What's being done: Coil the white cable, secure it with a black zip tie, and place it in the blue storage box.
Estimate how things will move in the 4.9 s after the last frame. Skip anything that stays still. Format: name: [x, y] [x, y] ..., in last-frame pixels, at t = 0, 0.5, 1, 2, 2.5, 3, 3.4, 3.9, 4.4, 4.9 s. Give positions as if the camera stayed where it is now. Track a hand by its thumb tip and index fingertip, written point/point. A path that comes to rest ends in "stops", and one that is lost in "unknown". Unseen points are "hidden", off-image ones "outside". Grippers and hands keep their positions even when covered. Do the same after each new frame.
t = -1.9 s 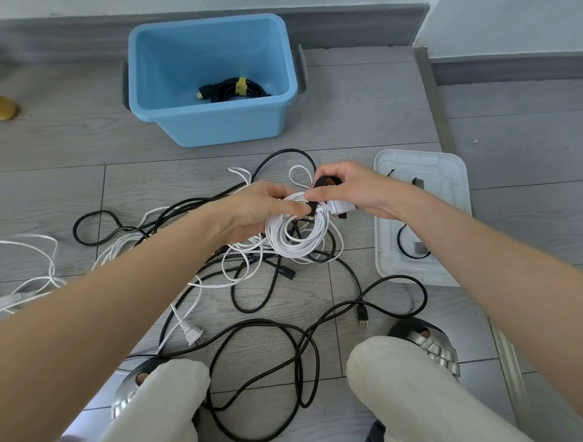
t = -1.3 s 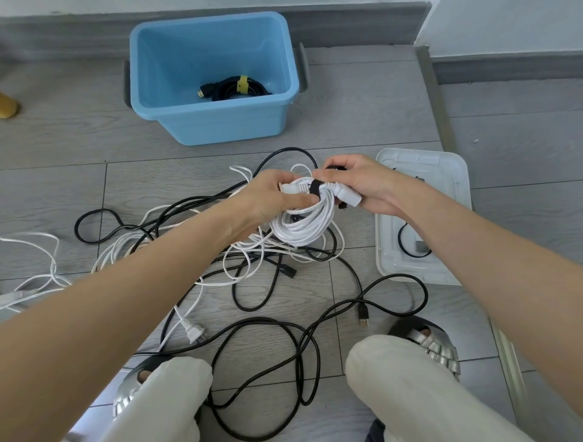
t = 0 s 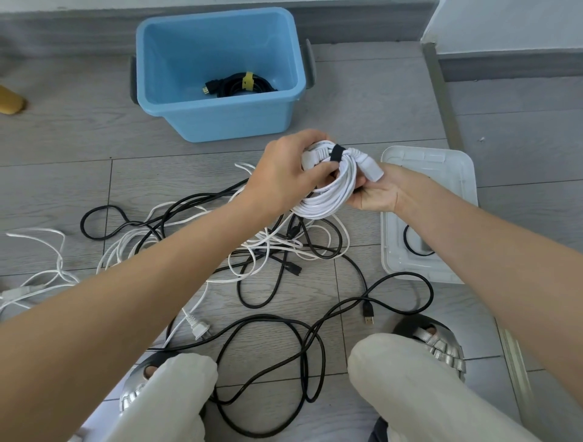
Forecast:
thick coiled white cable: [326, 182] [322, 187] [322, 162] [291, 201] [290, 201] [281, 204] [292, 198] [294, 198] [292, 197] [295, 194]
black strap tie: [337, 153] [334, 159] [354, 183] [310, 168] [312, 162] [321, 168] [293, 130] [304, 143] [305, 145] [310, 143]
left hand: [337, 161]/[333, 145] [331, 166]/[332, 151] [327, 142]/[329, 126] [289, 194]/[303, 187] [304, 190]/[306, 182] [292, 197]/[285, 195] [301, 189]/[296, 192] [301, 186]/[297, 187] [300, 179]/[293, 164] [310, 180]/[302, 163]
right hand: [330, 166]/[339, 170] [318, 175]/[318, 184] [328, 165]/[326, 166] [311, 152]/[324, 145] [311, 149]/[319, 142] [304, 155]/[302, 156] [309, 138]/[306, 133] [284, 167]/[286, 175] [293, 162]/[290, 158] [298, 159]/[298, 159]

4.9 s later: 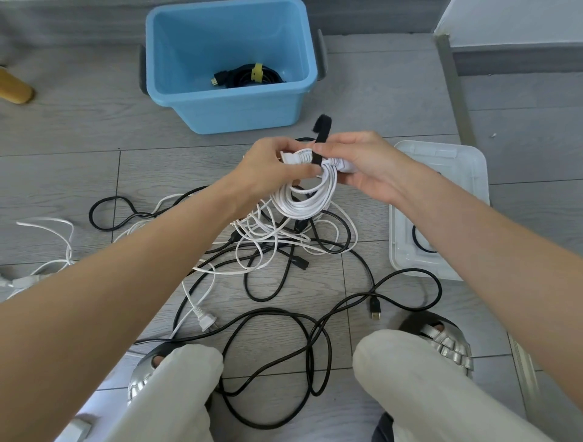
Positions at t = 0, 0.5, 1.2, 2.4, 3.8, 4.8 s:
thick coiled white cable: [305, 187] [306, 191] [326, 182] [293, 184] [280, 186] [294, 192]
black strap tie: [322, 135] [326, 146] [339, 153] [299, 154] [288, 148] [306, 164]
left hand: [321, 173]/[313, 156] [319, 177]/[319, 162] [332, 161]/[331, 146] [301, 168]/[295, 157] [285, 167]/[289, 161] [303, 182]/[305, 163]
right hand: [309, 151]/[308, 152] [315, 152]/[318, 150] [325, 150]/[324, 160] [291, 166]/[289, 168] [279, 144]/[283, 149] [302, 160]/[303, 161]

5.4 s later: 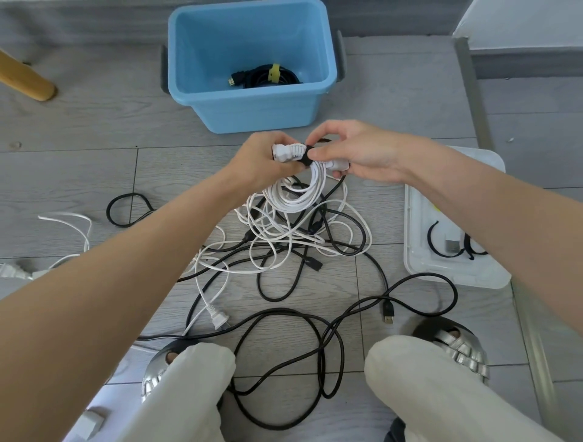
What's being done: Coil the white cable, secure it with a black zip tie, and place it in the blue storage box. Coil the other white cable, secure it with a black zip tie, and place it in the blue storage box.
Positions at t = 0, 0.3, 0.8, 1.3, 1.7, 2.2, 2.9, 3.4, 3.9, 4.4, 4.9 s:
thick coiled white cable: [297, 182] [296, 161] [261, 59] [248, 47] stops
black strap tie: [307, 156] [311, 143] [299, 57] [283, 59] [275, 71] hidden hidden hidden hidden hidden hidden
left hand: [307, 168]/[303, 155] [305, 158]/[296, 135] [240, 77]/[233, 78] [213, 106]/[225, 88] [257, 190]/[279, 186] outside unknown
right hand: [307, 159]/[305, 149] [308, 148]/[311, 133] [289, 68]/[297, 54] [281, 33]/[300, 25] [305, 237]/[307, 232] unknown

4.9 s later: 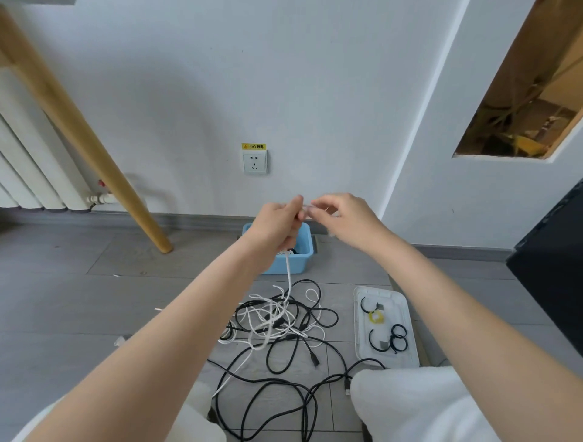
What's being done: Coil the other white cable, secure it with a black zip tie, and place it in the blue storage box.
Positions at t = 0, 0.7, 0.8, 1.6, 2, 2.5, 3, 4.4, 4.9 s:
white extension cable: [288, 260] [271, 252] [283, 248] [281, 195] [269, 214] [307, 251] [241, 210] [277, 247] [259, 260]
left hand: [301, 195]/[302, 217] [285, 201]/[295, 210] [305, 224]/[312, 243] [248, 203]/[271, 205] [254, 177]/[261, 174] [312, 259]/[309, 271] [227, 205]/[251, 211] [298, 216]/[302, 234] [277, 245]/[275, 263]
right hand: [308, 212]/[306, 213] [269, 277]/[308, 300] [282, 275]/[319, 284] [308, 199]/[292, 206] [286, 237]/[305, 266] [318, 239]/[338, 234] [292, 193]/[283, 208] [274, 283]/[296, 297] [297, 190]/[317, 200]

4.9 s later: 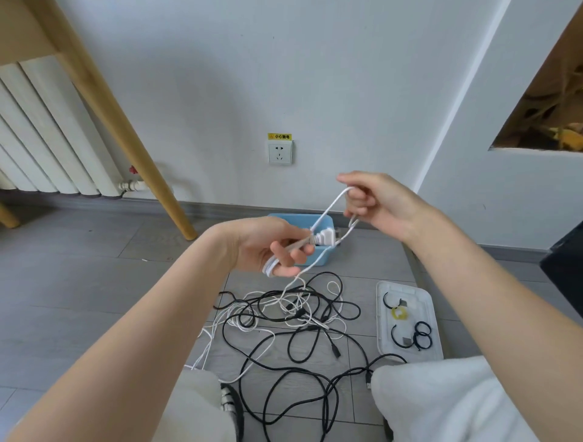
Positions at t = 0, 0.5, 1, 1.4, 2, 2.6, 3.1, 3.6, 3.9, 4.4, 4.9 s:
white extension cable: [296, 246] [273, 210] [308, 239] [272, 225] [322, 270] [268, 235] [312, 251] [282, 237] [294, 222] [302, 253] [299, 252]
left hand: [312, 233]/[312, 249] [272, 177]/[280, 182] [322, 230]/[315, 246] [273, 210]/[283, 208] [339, 259]/[345, 285] [267, 219]/[282, 213] [324, 246]/[322, 263] [281, 217]/[296, 224] [288, 186]/[316, 203] [327, 230]/[322, 249] [315, 233]/[307, 239]
right hand: [334, 178]/[356, 187] [277, 246]/[277, 269] [339, 223]/[363, 218] [332, 186]/[348, 196] [327, 266]/[345, 276] [315, 235]/[287, 244] [329, 256]/[353, 247] [314, 231]/[290, 231] [301, 264]/[308, 288] [339, 234]/[337, 232] [316, 220]/[308, 230]

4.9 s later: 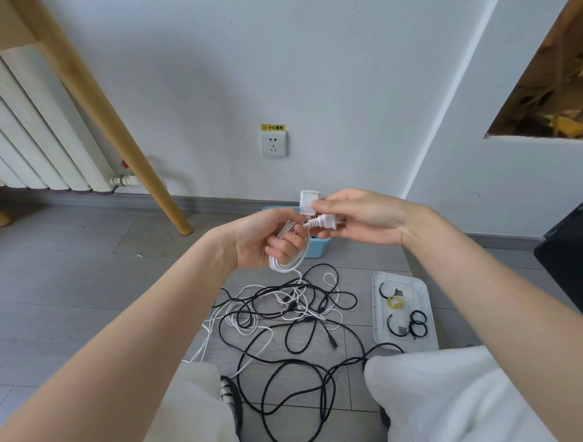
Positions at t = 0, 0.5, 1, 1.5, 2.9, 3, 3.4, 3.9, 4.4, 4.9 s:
white extension cable: [291, 244] [294, 238] [314, 211] [357, 239] [345, 294] [344, 294] [344, 299] [343, 301] [336, 301] [340, 296]
black strap tie: [383, 293] [383, 293] [383, 293] [383, 293] [350, 289] [349, 290] [345, 299] [349, 295] [347, 294] [353, 281]
left hand: [307, 224]/[299, 231] [314, 192]/[284, 220] [312, 182]/[312, 195] [363, 227]/[360, 227] [355, 284]/[357, 289] [354, 283]/[357, 289] [353, 287]/[358, 295] [355, 290]/[350, 292] [345, 293]/[344, 292] [347, 284]/[350, 287]
right hand: [309, 211]/[300, 221] [302, 214]/[287, 214] [318, 192]/[308, 191] [364, 232]/[358, 230] [353, 287]/[351, 285] [349, 289]/[352, 281] [347, 294]/[345, 292] [342, 296]/[348, 288] [349, 292]/[350, 293] [355, 277]/[358, 276]

